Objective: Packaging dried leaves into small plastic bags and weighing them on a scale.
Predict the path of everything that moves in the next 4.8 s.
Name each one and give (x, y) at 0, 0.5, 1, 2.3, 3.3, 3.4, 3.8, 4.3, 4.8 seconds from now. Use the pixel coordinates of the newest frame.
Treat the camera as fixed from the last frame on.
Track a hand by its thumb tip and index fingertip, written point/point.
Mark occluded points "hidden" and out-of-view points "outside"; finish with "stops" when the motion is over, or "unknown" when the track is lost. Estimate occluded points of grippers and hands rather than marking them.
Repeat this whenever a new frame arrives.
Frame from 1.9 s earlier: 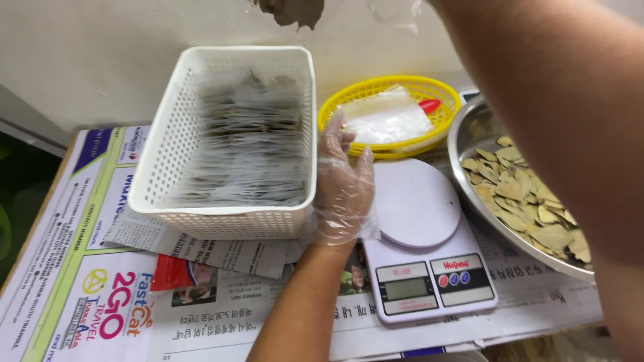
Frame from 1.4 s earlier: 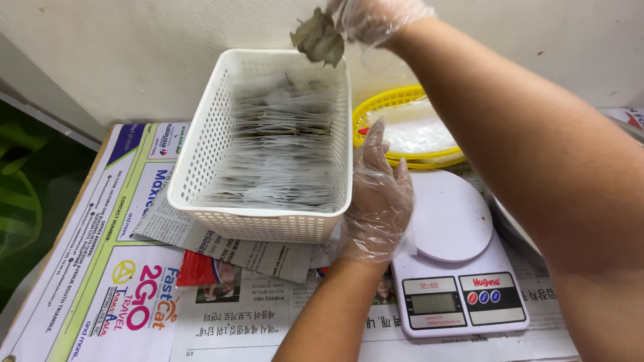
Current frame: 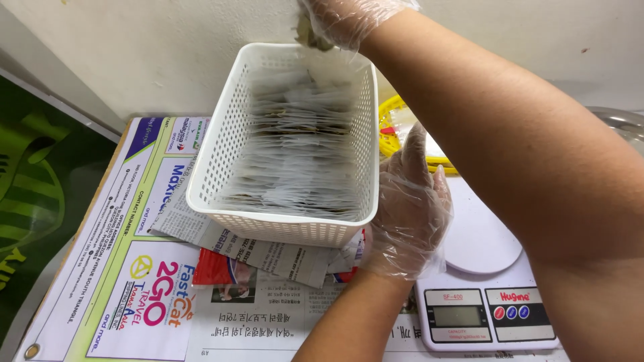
small clear bag filled with bay leaves: (314, 32) (336, 70) (323, 91) (316, 89) hidden hidden hidden hidden hidden
stack of filled plastic packets: (298, 149) (298, 149) (298, 149) (298, 149) (283, 125) (316, 165) (304, 156) (304, 158) (299, 161)
left hand: (433, 173)/(418, 128) (436, 174)/(422, 126) (426, 175)/(422, 141) (414, 180)/(407, 154) (312, 179)/(324, 157) (250, 147)/(270, 113) (264, 127)/(273, 120) (265, 135)/(277, 101) (259, 191)/(273, 174)
right hand: (320, 32)/(308, 39) (347, 48)/(353, 56) (317, 82)/(311, 84) (337, 74)/(319, 68) (324, 152)/(319, 132) (335, 138)/(320, 129) (316, 130)/(303, 126) (309, 114)/(291, 104) (336, 212)/(318, 169)

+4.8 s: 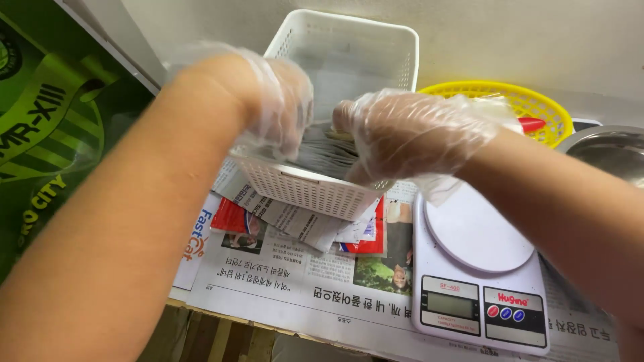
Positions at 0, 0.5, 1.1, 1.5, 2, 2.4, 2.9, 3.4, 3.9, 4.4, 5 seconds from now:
stack of filled plastic packets: (327, 126) (330, 106) (323, 122) (340, 126) stops
large steel bowl of bay leaves: (610, 161) (610, 161) (610, 161) (610, 161) (610, 161) (610, 161) outside outside outside outside outside
left hand: (285, 147)/(300, 136) (307, 172)/(318, 135) (286, 143)/(294, 139) (286, 117)/(309, 75) (343, 163)/(324, 68) (365, 86)/(369, 47) (372, 68)/(348, 28) (380, 4)/outside (500, 248)/(540, 206) (474, 126)/(456, 112) (450, 143)/(433, 106)
right hand: (352, 180)/(343, 139) (354, 154)/(359, 157) (345, 157)/(328, 145) (352, 145)/(347, 113) (377, 228)/(365, 146) (538, 304)/(557, 216) (622, 348)/(626, 307) outside outside outside outside

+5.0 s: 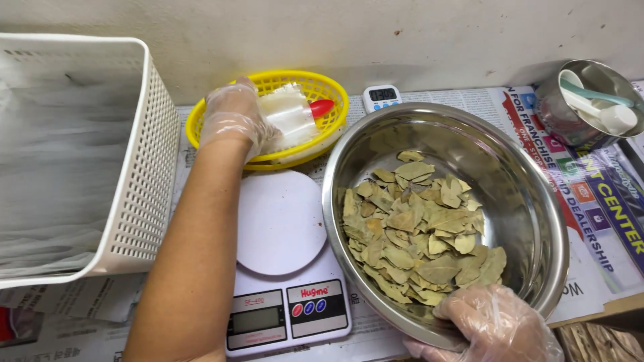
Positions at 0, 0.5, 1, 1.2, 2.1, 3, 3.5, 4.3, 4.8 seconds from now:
large steel bowl of bay leaves: (445, 223) (434, 212) (431, 215) stops
small clear plastic bag: hidden hidden hidden (285, 117) (326, 93) (357, 207) (366, 186) (365, 189) (362, 189)
left hand: (274, 135)/(247, 98) (264, 135)/(239, 104) (278, 151)/(276, 111) (273, 146)/(275, 114) (294, 125)/(314, 122) (350, 178)/(353, 191) (326, 147)/(340, 161) (331, 156)/(343, 173) (331, 157)/(342, 173)
right hand: (416, 347)/(442, 311) (392, 331)/(433, 309) (401, 308)/(415, 296) (403, 303)/(415, 295) (422, 230)/(431, 189) (365, 184)/(369, 186) (367, 194)/(354, 189) (414, 169)/(404, 154) (388, 200)/(386, 186)

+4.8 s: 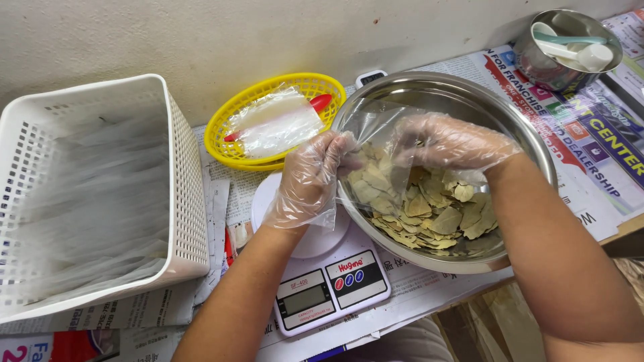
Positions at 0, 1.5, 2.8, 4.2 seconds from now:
small clear plastic bag: (377, 156) (381, 154) (380, 163) (363, 119)
pinch of green dried bay leaves: hidden (415, 55) (384, 134) (356, 138)
left hand: (346, 134)/(357, 147) (354, 144)/(363, 154) (353, 142)/(363, 122) (358, 162)/(345, 125)
right hand: (402, 164)/(396, 153) (412, 56)/(438, 34) (385, 122)/(381, 121) (401, 180)/(394, 153)

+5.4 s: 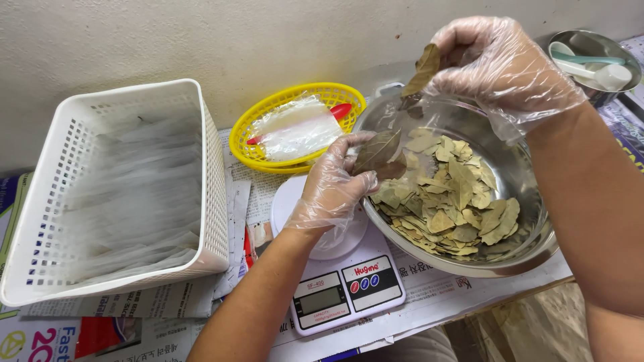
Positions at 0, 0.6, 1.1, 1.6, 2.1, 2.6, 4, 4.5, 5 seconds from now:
small clear plastic bag: (390, 143) (388, 143) (389, 148) (391, 146) (392, 145) (381, 129) (391, 135) (388, 142) (385, 144)
pinch of brownish dried bay leaves: (423, 72) (419, 87) (421, 143) (410, 151) (410, 152) (391, 133) (402, 141) (405, 144) hidden
small pinch of dark dried bay leaves: hidden hidden hidden hidden hidden hidden (456, 90) (406, 94) (386, 75)
left hand: (373, 184)/(377, 139) (370, 186)/(381, 141) (369, 188)/(382, 143) (366, 177)/(375, 141) (380, 171)/(369, 146) (363, 161)/(361, 147) (367, 169)/(365, 155) (370, 172)/(370, 156) (379, 174)/(369, 142)
right hand: (427, 87)/(432, 60) (428, 88)/(407, 100) (441, 130)/(427, 146) (431, 109)/(415, 120) (418, 113)/(408, 122) (412, 176)/(411, 161) (467, 88)/(458, 83) (424, 90)/(412, 81) (380, 101)/(374, 96)

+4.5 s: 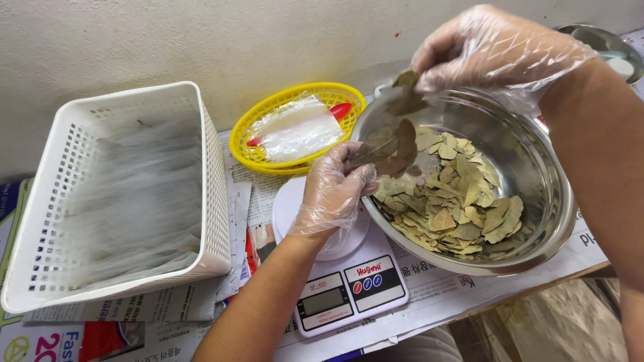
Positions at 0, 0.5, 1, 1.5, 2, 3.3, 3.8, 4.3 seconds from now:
small clear plastic bag: (388, 139) (386, 141) (384, 139) (368, 113) (314, 196) (330, 223) (291, 219) (277, 226)
small pinch of dark dried bay leaves: (406, 90) (386, 72) (426, 22) hidden hidden hidden hidden hidden
left hand: (371, 170)/(371, 154) (381, 172)/(369, 139) (379, 170)/(362, 140) (369, 155)/(369, 132) (273, 212)/(231, 166) (320, 254)/(305, 253) (295, 233)/(229, 208) (286, 237)/(220, 207)
right hand: (425, 86)/(412, 77) (380, 98)/(375, 93) (400, 53)/(395, 56) (428, 127)/(417, 121) (314, 155)/(277, 144) (304, 200)/(301, 182) (293, 206)/(290, 194) (294, 208)/(286, 209)

